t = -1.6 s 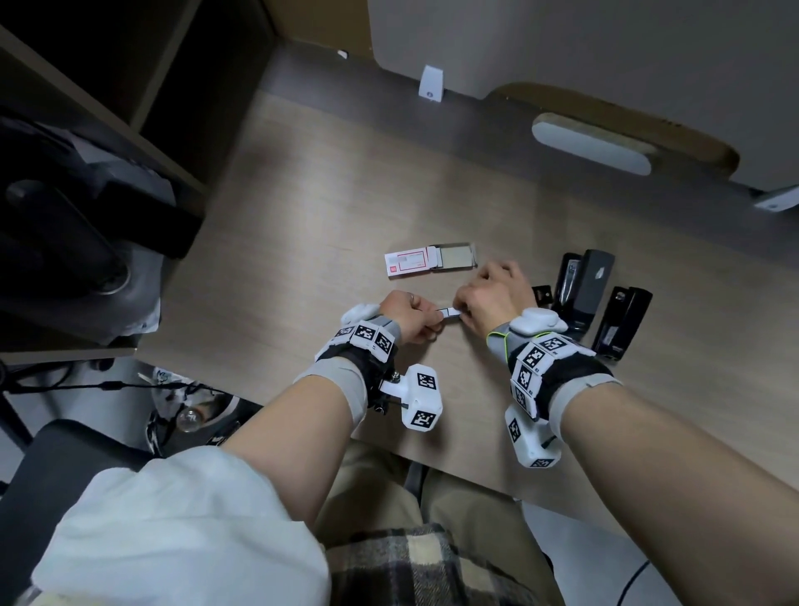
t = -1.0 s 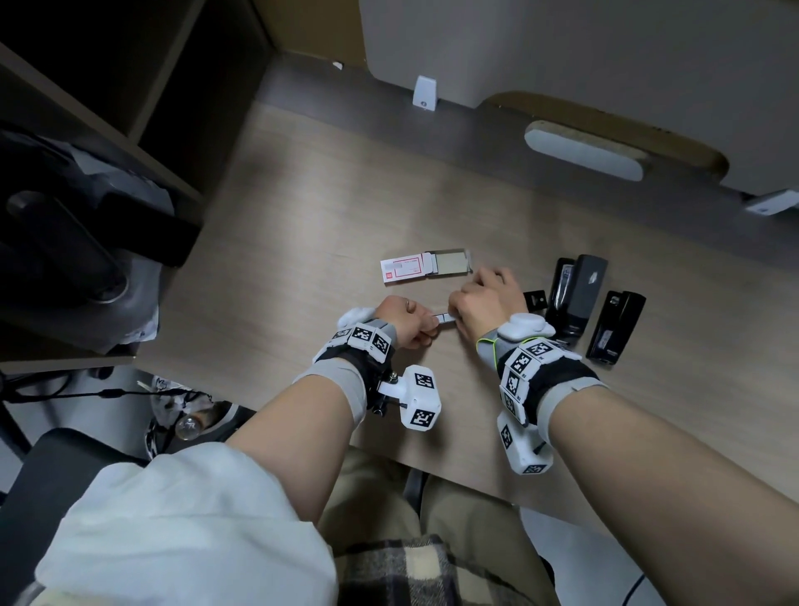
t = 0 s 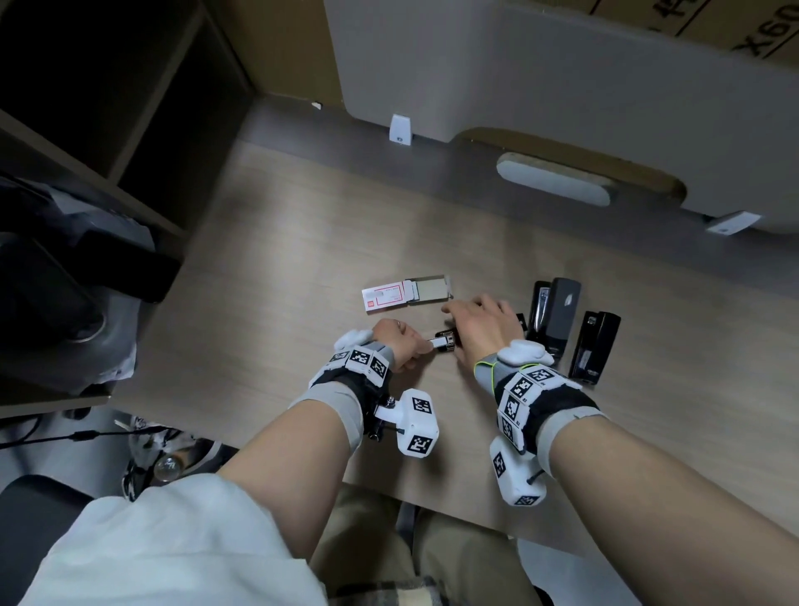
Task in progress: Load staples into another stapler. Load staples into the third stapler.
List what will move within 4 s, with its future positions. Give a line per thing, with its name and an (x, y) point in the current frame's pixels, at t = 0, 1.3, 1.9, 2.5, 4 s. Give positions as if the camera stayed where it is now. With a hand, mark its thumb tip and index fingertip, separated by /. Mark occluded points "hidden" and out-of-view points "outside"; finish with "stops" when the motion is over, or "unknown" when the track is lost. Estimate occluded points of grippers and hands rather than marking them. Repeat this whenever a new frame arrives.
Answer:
large black stapler: (477, 332) (480, 357) (484, 356) (483, 359) (650, 344)
left hand: (430, 345)/(421, 344) (424, 352)/(433, 337) (426, 373)/(447, 351) (426, 364)/(445, 346) (560, 295)/(532, 286)
right hand: (458, 336)/(445, 306) (513, 384)/(531, 378) (509, 382)/(524, 366) (495, 383)/(500, 357) (612, 329)/(620, 304)

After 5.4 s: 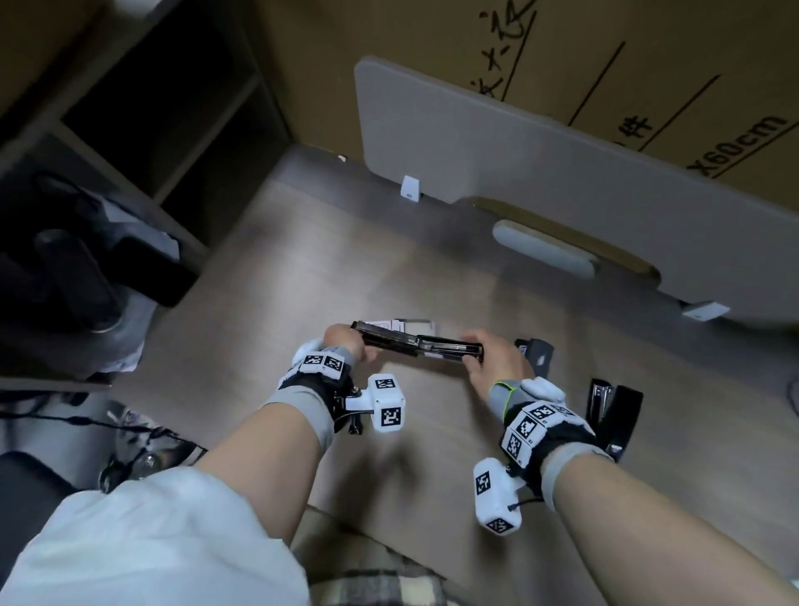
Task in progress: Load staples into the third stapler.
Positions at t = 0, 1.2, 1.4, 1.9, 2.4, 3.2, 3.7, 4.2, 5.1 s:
small black stapler: (417, 342) (415, 364) (415, 364) (415, 364) (410, 364) (422, 362) stops
staple box inner tray: (419, 327) (404, 323) (407, 320) (414, 324) (422, 329) stops
silver strip of staples: hidden hidden hidden (400, 336) (366, 351) (340, 347) (371, 347) (395, 352) (392, 362)
left hand: (355, 334)/(357, 331) (368, 329)/(363, 314) (372, 324)/(369, 314) (392, 328)/(400, 339) (356, 345)/(364, 350) (334, 346)/(337, 344) (361, 348)/(354, 341) (392, 352)/(390, 350) (375, 362)/(368, 362)
right hand: (468, 356)/(461, 333) (392, 327)/(410, 335) (401, 320)/(416, 324) (401, 340)/(402, 327) (413, 362)/(412, 352) (381, 369)/(382, 348) (391, 366)/(386, 343) (397, 360)/(400, 349) (399, 363)/(400, 358)

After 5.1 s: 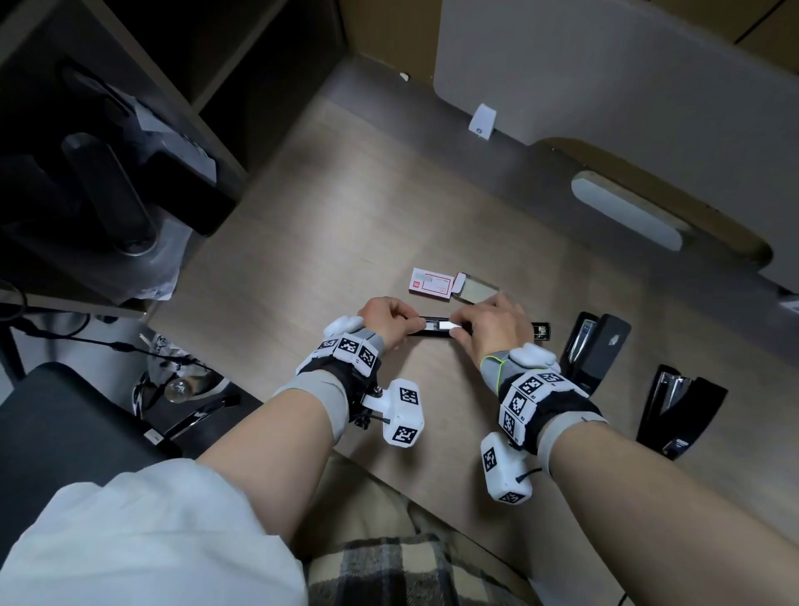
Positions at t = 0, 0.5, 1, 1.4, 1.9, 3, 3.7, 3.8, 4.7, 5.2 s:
small black stapler: (474, 329) (473, 328) (472, 327) (467, 333) (473, 334) (450, 329) (466, 334) (466, 335) (549, 336) (651, 385)
left hand: (424, 322)/(416, 322) (423, 322)/(415, 323) (408, 312)/(412, 322) (418, 320)/(414, 326) (433, 314)/(427, 328) (436, 300)/(426, 320) (455, 321)/(435, 320) (459, 321)/(439, 320) (564, 330)/(540, 314) (628, 311)/(617, 315)
right hand: (452, 327)/(453, 321) (452, 328)/(453, 322) (456, 329)/(447, 308) (519, 349)/(513, 315) (511, 351)/(506, 328) (460, 343)/(457, 319) (469, 348)/(470, 337) (469, 356)/(473, 340) (536, 355)/(549, 343) (638, 387)/(650, 402)

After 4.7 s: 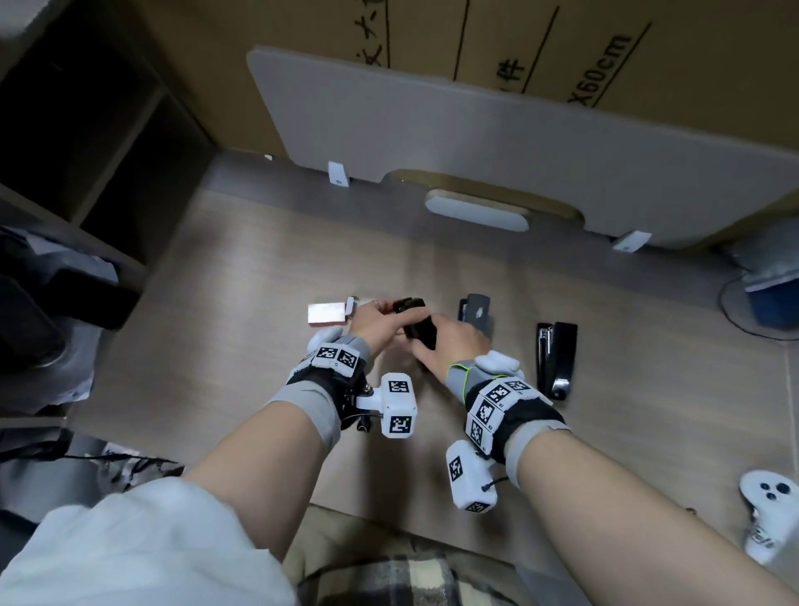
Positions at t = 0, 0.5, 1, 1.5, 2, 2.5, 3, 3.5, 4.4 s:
small black stapler: (417, 321) (526, 339) (508, 338) stops
red and white staple box: (327, 312) (327, 312) (327, 312) (325, 315) (324, 318) (327, 313) (339, 314) (353, 297) (413, 319)
staple box inner tray: (361, 305) (361, 305) (361, 305) (361, 305) (356, 310) (361, 315) (363, 316) (385, 288) (437, 318)
left hand: (426, 312)/(412, 307) (476, 284)/(472, 289) (425, 287)/(425, 292) (363, 273)/(358, 264) (321, 328)/(320, 306) (320, 325)/(322, 303) (332, 328)/(336, 300) (341, 308)/(351, 287) (403, 314)/(401, 307)
right hand: (412, 341)/(426, 328) (518, 345)/(534, 356) (506, 325)/(522, 311) (474, 290)/(482, 264) (369, 321)/(357, 307) (368, 327)/(363, 305) (366, 327)/(358, 307) (382, 302)/(384, 274) (443, 307)/(433, 305)

